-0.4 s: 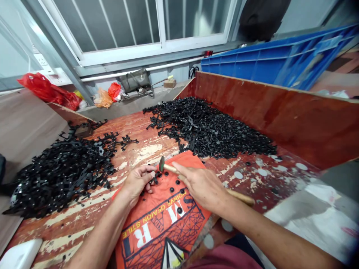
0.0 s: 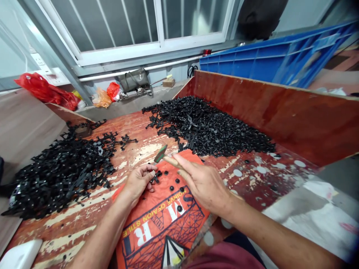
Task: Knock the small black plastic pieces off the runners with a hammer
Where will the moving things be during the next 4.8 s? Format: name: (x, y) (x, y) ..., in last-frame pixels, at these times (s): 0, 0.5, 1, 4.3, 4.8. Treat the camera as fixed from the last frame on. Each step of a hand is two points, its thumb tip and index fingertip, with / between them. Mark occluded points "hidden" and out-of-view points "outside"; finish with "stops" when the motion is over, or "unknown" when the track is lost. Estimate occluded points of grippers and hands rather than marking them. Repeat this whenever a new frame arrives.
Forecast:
green-headed hammer with wooden handle: (172, 162) (180, 156) (167, 156) (204, 190) (209, 190)
black plastic runner: (154, 176) (154, 170) (169, 178) hidden hidden
left hand: (160, 172)/(157, 170) (160, 171)/(153, 163) (158, 177)/(154, 165) (174, 143)/(174, 142) (193, 146)/(192, 133)
right hand: (181, 175)/(171, 160) (185, 169)/(185, 170) (173, 172)/(170, 171) (216, 201)/(203, 189) unknown

